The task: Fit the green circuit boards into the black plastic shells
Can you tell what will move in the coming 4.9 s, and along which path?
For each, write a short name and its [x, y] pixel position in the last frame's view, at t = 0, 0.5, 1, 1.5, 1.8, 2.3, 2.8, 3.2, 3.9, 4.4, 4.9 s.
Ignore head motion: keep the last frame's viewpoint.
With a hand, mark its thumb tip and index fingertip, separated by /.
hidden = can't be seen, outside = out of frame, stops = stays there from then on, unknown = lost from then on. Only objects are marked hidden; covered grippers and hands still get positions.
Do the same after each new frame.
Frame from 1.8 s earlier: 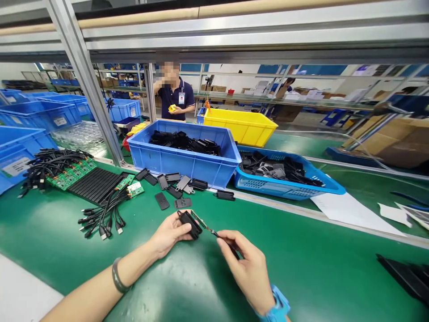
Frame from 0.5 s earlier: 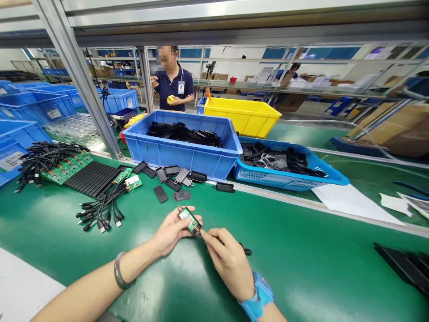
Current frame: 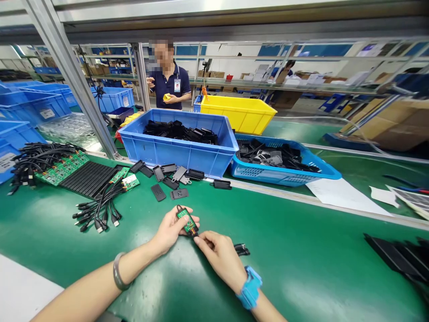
green circuit board with cables: [187, 222] [187, 223] [186, 223] [185, 221] [185, 221] [186, 217] [186, 226] [192, 213] [197, 224] stops
black plastic shell: [187, 223] [187, 224] [187, 223] [186, 221] [186, 221] [186, 217] [186, 230] [192, 214] [196, 225] [198, 225] [199, 227]
flat black shell cover: [179, 193] [179, 193] [179, 193] [179, 193] [179, 193] [179, 193] [197, 219] [213, 214] [199, 225] stops
left hand: [191, 215]/[191, 212] [190, 215]/[188, 211] [190, 216]/[188, 213] [189, 215]/[186, 213] [189, 215]/[186, 213] [187, 211]/[187, 205] [194, 221]/[195, 214] [196, 228]/[194, 214] [206, 247]/[204, 228] [200, 234]/[204, 218] [202, 238]/[202, 234]
right hand: [195, 236]/[200, 249] [193, 235]/[193, 250] [193, 236]/[193, 251] [193, 232]/[194, 247] [193, 231]/[193, 245] [192, 230]/[193, 242] [202, 227]/[197, 215] [216, 216]/[216, 200] [202, 222]/[203, 213] [211, 215]/[206, 207] [208, 218]/[200, 217]

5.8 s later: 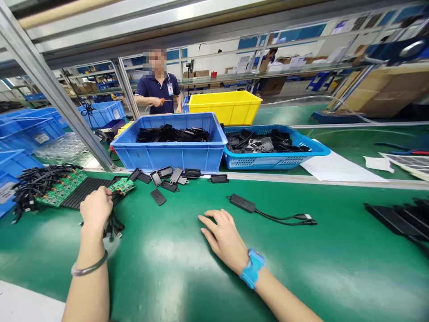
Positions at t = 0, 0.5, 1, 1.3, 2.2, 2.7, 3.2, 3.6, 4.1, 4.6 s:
green circuit board with cables: [118, 186] [198, 202] [209, 201] [208, 200] [195, 218] [191, 220] [190, 221] [191, 220] [183, 209] [184, 225]
black plastic shell: [135, 174] [135, 174] [154, 178] [167, 181] [194, 217] [192, 219] [191, 220] [192, 219] [184, 211] [185, 226]
flat black shell cover: [158, 197] [158, 197] [158, 197] [158, 197] [158, 197] [158, 197] [158, 197] [158, 197] [158, 197] [177, 212]
left hand: [108, 197]/[109, 197] [159, 200]/[159, 188] [153, 188]/[155, 184] [164, 189]/[163, 189] [200, 223]/[198, 208] [195, 214]/[192, 211] [192, 214]/[188, 210] [193, 213]/[189, 208] [187, 203]/[184, 194] [190, 220]/[190, 206]
right hand: [206, 227]/[198, 218] [215, 210]/[200, 202] [217, 210]/[213, 207] [219, 210]/[213, 203] [209, 229]/[200, 220] [200, 236]/[207, 241] [199, 232]/[202, 245] [196, 232]/[203, 244] [203, 228]/[196, 222] [203, 226]/[198, 220]

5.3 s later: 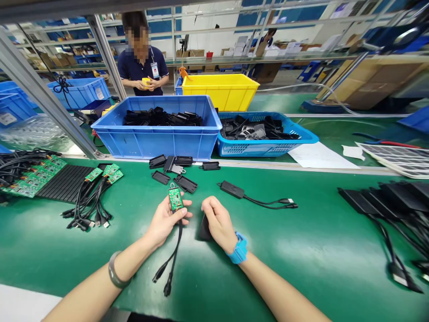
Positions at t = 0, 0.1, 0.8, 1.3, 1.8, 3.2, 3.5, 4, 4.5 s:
green circuit board with cables: [176, 200] [183, 205] [188, 212] [192, 214] [193, 216] hidden [241, 186] stops
black plastic shell: [176, 200] [183, 205] [188, 214] [192, 215] [193, 216] [239, 182] [241, 187] stops
flat black shell cover: [204, 228] [206, 225] [194, 212] [193, 214] [193, 216] [239, 181] [241, 186] stops
green circuit board with cables: hidden hidden hidden hidden [114, 169] [109, 171] [119, 159] [198, 187] [186, 201]
black plastic shell: [161, 178] [161, 178] [161, 178] [161, 178] [161, 178] [161, 178] [161, 178] [161, 178] [178, 202]
left hand: [191, 210]/[185, 196] [198, 221]/[191, 203] [205, 235]/[199, 211] [203, 230]/[198, 203] [202, 230]/[191, 197] [108, 181]/[108, 175] [118, 175]/[115, 168] [151, 184]/[157, 178] [181, 209]/[178, 189]
right hand: [203, 202]/[203, 212] [206, 200]/[205, 211] [199, 205]/[199, 200] [199, 204]/[195, 202] [195, 210]/[192, 202] [224, 194]/[221, 182] [202, 207]/[195, 199] [206, 197]/[195, 196] [202, 211]/[195, 207]

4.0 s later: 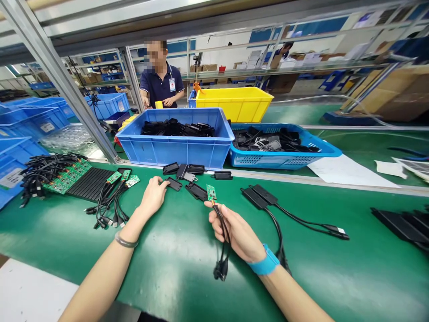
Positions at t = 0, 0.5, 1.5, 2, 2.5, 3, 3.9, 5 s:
green circuit board with cables: [211, 193] [200, 206] [196, 210] [194, 212] [192, 210] [194, 212] [184, 203] [179, 197]
black plastic shell: [174, 184] [190, 208] [193, 212] [193, 215] [191, 213] [192, 213] [186, 203] [182, 200]
left hand: [164, 190]/[169, 184] [193, 215]/[191, 196] [196, 208]/[199, 200] [197, 207]/[195, 203] [194, 207]/[190, 203] [195, 210]/[191, 205] [196, 209]/[190, 200] [192, 202]/[188, 202]
right hand: [218, 205]/[207, 203] [214, 219]/[206, 214] [208, 223]/[199, 217] [202, 227]/[211, 240] [201, 222]/[199, 230] [201, 220]/[202, 235] [204, 220]/[201, 205] [200, 172]/[200, 174]

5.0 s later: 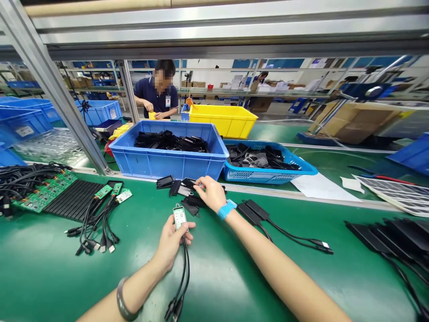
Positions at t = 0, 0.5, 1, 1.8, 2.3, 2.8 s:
black plastic shell: [249, 215] [249, 215] [249, 215] [249, 215] [249, 215] [255, 208]
green circuit board with cables: [180, 217] [192, 226] [196, 232] [199, 231] [239, 217] [237, 210]
black plastic shell: [180, 217] [192, 227] [196, 234] [199, 232] [238, 216] [236, 210]
flat black shell cover: [199, 186] [207, 232] [203, 234] [200, 230] [238, 215] [236, 209]
left hand: [191, 220]/[185, 219] [206, 243]/[202, 227] [213, 256]/[207, 237] [211, 249]/[203, 221] [212, 262]/[208, 229] [212, 263]/[207, 233]
right hand: [196, 187]/[196, 188] [209, 227]/[211, 223] [207, 230]/[207, 221] [202, 230]/[199, 219] [238, 224]/[237, 208] [233, 215]/[243, 200]

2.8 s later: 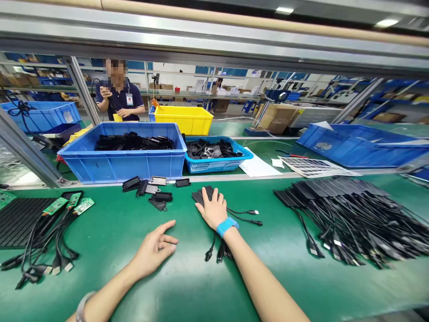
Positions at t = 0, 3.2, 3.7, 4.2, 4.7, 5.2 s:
handful of black shell covers: hidden [192, 149] [194, 148] [198, 147] [208, 151] [152, 194]

